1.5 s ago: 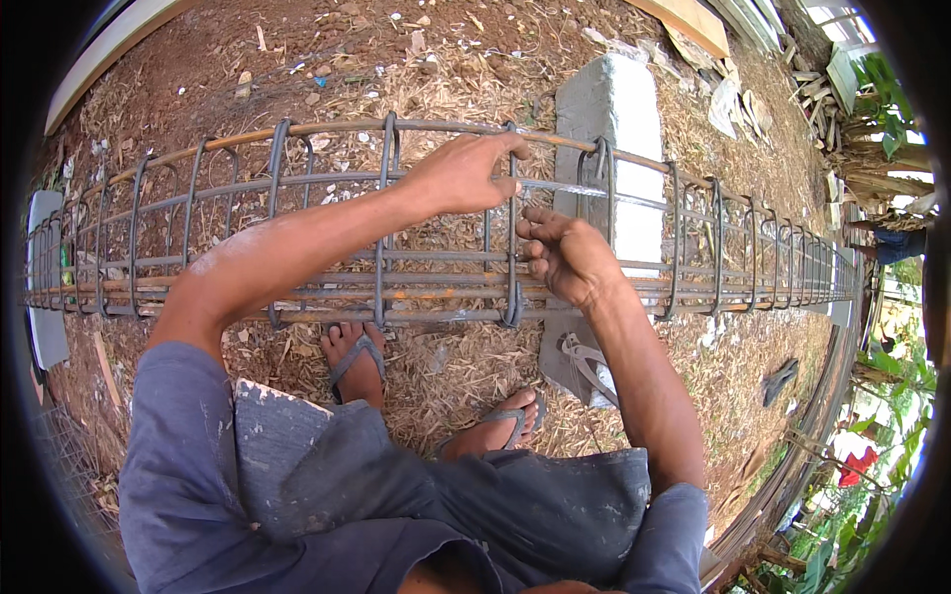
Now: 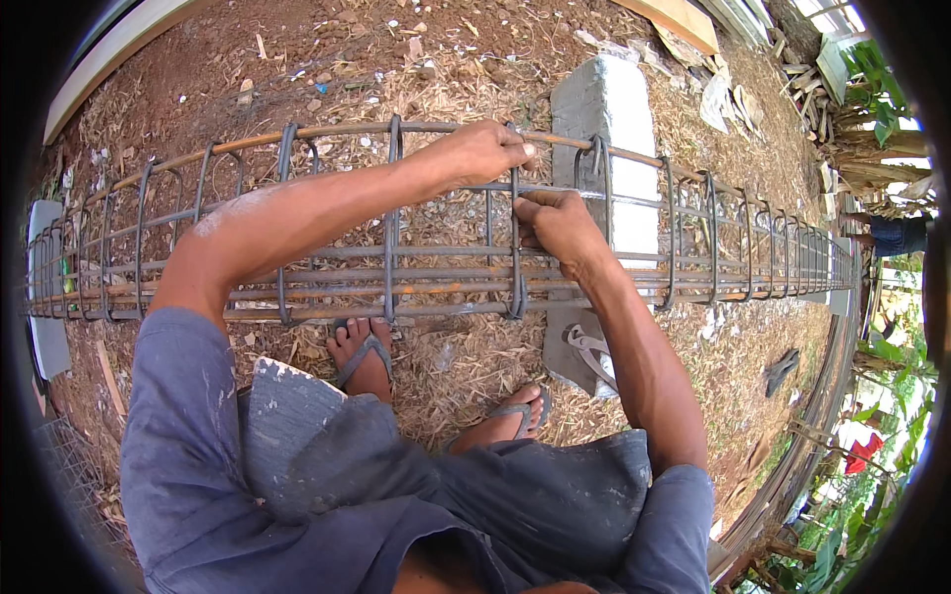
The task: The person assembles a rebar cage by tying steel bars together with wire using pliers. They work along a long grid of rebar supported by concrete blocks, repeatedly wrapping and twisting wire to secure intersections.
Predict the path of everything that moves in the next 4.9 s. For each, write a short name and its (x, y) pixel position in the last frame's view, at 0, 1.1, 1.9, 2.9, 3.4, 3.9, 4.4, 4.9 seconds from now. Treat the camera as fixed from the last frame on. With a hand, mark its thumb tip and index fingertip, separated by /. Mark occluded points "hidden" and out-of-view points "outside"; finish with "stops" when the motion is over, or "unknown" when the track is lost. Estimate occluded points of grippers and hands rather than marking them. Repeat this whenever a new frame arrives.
steel tying pliers: (590, 355) (590, 355) (590, 355) (590, 355) (590, 355) (596, 361) (663, 287) (601, 174)
thin tie wire: (522, 195) (506, 187) (509, 188) (540, 177) (533, 187) (550, 192) (559, 191) (544, 190)
left hand: (535, 153)/(525, 168) (462, 211)/(497, 203) (483, 190)/(485, 181) (516, 184)/(523, 139) (509, 183)/(510, 161) (395, 110)/(392, 104) (461, 185)/(465, 179) (459, 191)/(465, 188)
right hand: (510, 200)/(506, 213) (511, 193)/(522, 214) (517, 192)/(522, 204) (566, 192)/(570, 191) (557, 216)/(563, 215) (625, 398)/(629, 348) (663, 352)/(670, 321) (641, 234)/(637, 187)

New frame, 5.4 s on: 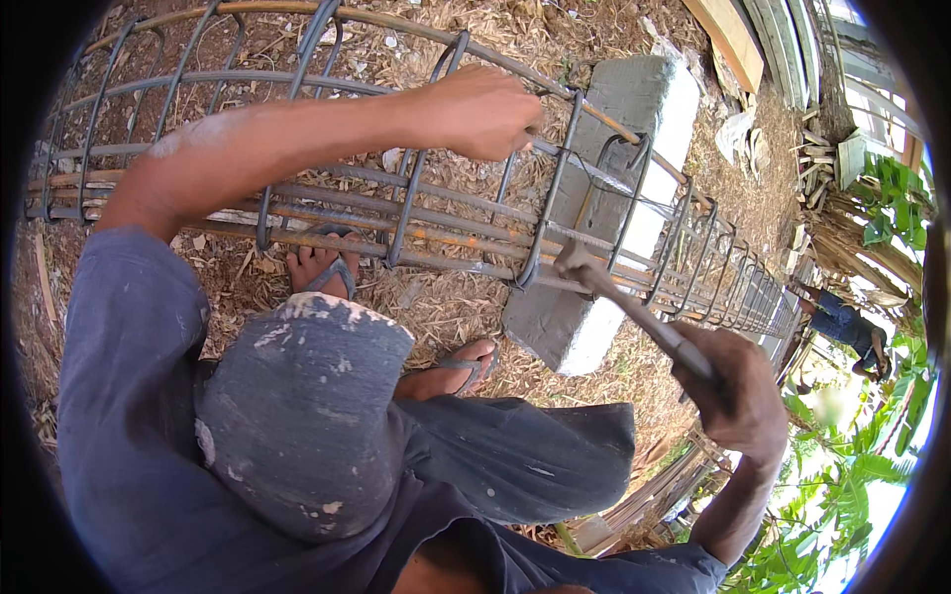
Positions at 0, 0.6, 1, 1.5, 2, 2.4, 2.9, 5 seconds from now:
steel tying pliers: (639, 315) (664, 183) (662, 195) (694, 221) (700, 123) (634, 236) (660, 218) (678, 314)
left hand: (523, 143)/(522, 129) (536, 157)/(536, 154) (535, 157)/(539, 154) (670, 227)/(696, 181) (677, 150)/(681, 127) (655, 275)/(683, 256) (684, 242)/(719, 206) (672, 283)/(661, 273)
right hand: (691, 359)/(676, 320) (729, 224)/(677, 175) (714, 239)/(669, 187) (697, 233)/(709, 242) (714, 107)/(721, 101) (641, 313)/(650, 313) (683, 261)/(703, 262) (672, 339)/(702, 332)

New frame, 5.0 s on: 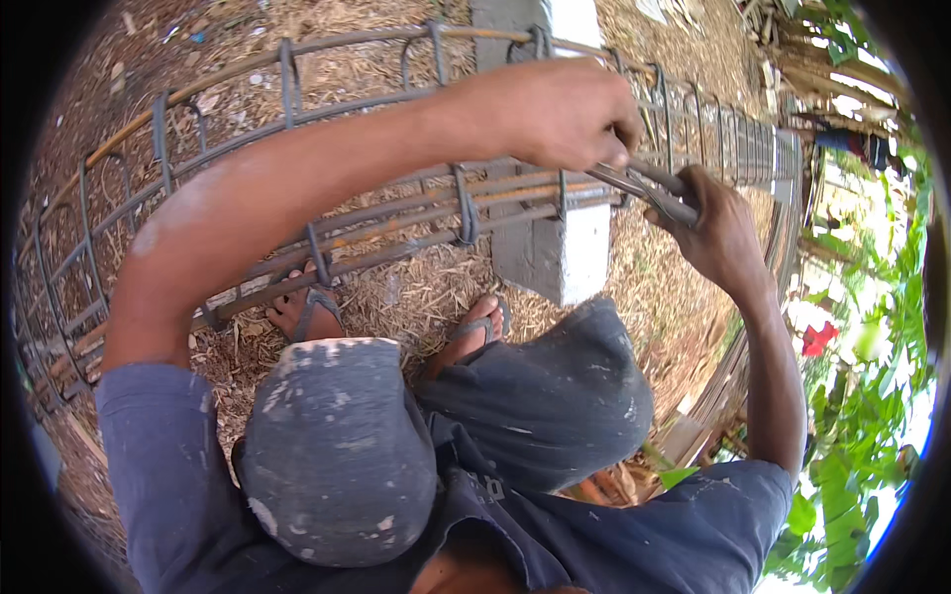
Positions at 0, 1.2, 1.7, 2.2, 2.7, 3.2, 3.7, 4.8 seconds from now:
steel tying pliers: (646, 186) outside hidden hidden hidden hidden hidden hidden
left hand: (614, 156)/(600, 151) outside unknown
right hand: (652, 216)/(682, 194) outside unknown

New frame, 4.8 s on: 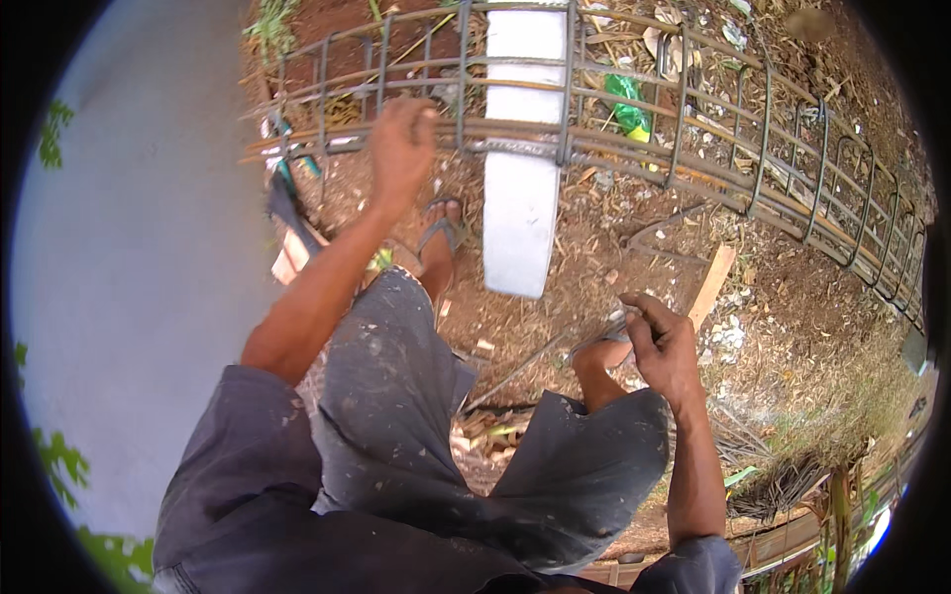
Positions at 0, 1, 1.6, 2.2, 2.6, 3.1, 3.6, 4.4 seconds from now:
left hand: (429, 117)/(429, 110) (436, 99)/(443, 85) (465, 159)/(474, 114) (466, 154)/(462, 120) (387, 108)/(388, 96) (460, 60)/(473, 49) (480, 97)/(478, 93) (478, 88)/(450, 97)
right hand: (634, 320)/(626, 301) (564, 182)/(564, 163) (626, 146)/(639, 135) (643, 139)/(642, 148) (536, 111)/(547, 118) (481, 109)/(506, 127) (577, 153)/(581, 144) (543, 157)/(540, 144)

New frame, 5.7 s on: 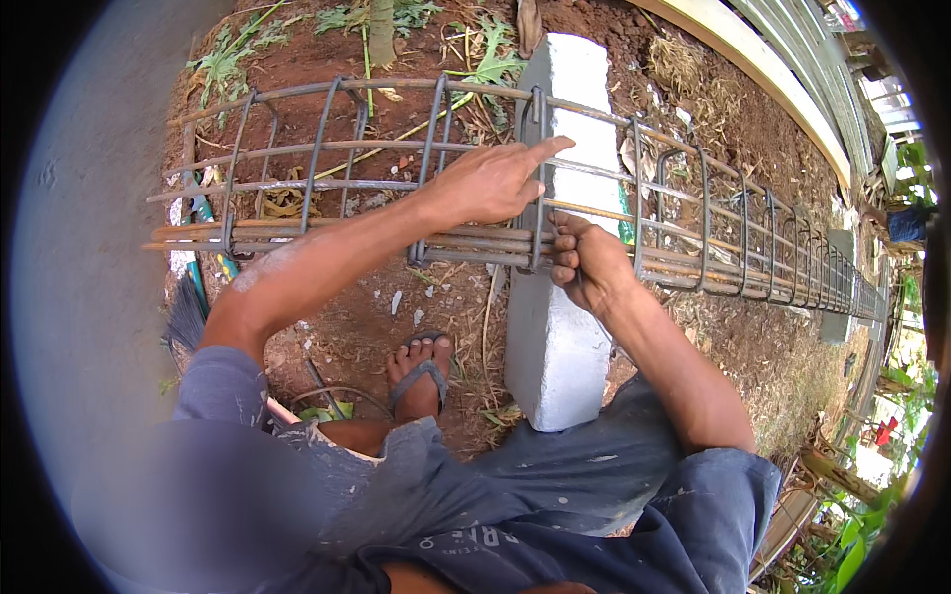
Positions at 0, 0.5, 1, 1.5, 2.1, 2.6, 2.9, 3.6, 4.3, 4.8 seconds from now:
thin tie wire: (547, 217) (535, 208) (530, 283) (541, 299) (532, 195) (545, 194) (549, 186) (538, 189) (548, 188) (527, 193)
left hand: (540, 183)/(550, 152) (532, 187)/(529, 176) (525, 174)/(517, 166) (519, 172)/(512, 160) (530, 167)/(535, 155) (545, 167)/(543, 160) (557, 167)/(552, 158) (543, 168)/(532, 166) (562, 176)/(560, 175) (497, 230)/(506, 222)
right hand: (561, 222)/(554, 216) (543, 214)/(532, 212) (527, 210)/(515, 217) (520, 221)/(511, 224) (542, 229)/(532, 220) (557, 214)/(551, 215) (547, 194)/(546, 212) (545, 211)/(543, 214) (550, 208)/(549, 215) (537, 201)/(549, 217)

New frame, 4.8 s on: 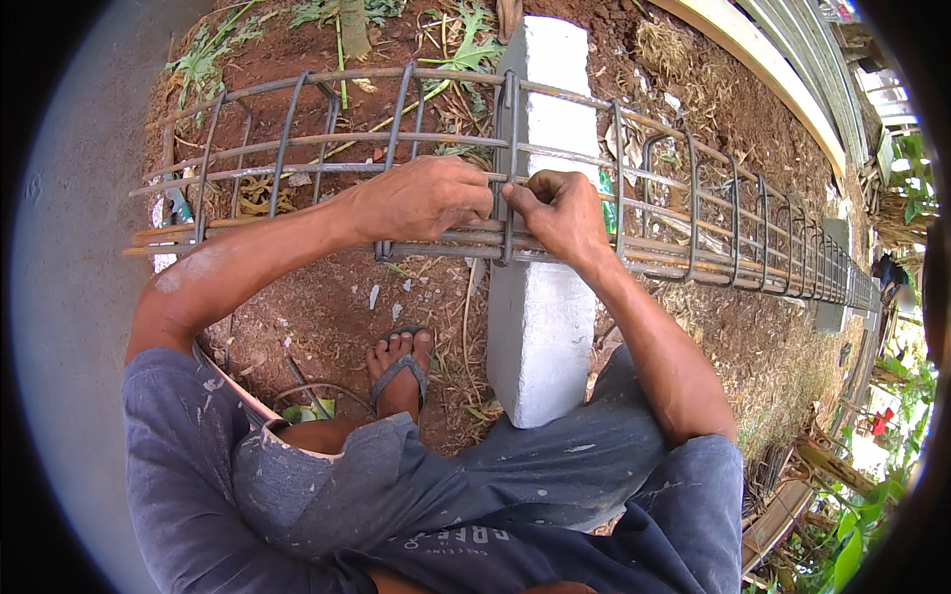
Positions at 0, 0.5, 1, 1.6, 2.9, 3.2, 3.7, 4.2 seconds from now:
thin tie wire: (501, 183) (503, 190) (505, 183) (514, 170) (504, 187) (506, 185) (518, 187) (529, 188)
left hand: (469, 222)/(479, 213) (484, 203)/(491, 176) (487, 185)/(481, 176) (477, 159)/(476, 154) (496, 168)/(493, 159) (494, 170)/(488, 166) (494, 186)/(504, 175) (517, 185)/(497, 186)
right hand: (512, 191)/(527, 206) (511, 194)/(527, 200) (515, 186)/(525, 190) (517, 192)/(515, 184) (511, 199)/(523, 204) (509, 197)/(516, 185) (528, 209)/(535, 203) (540, 203)/(537, 207)

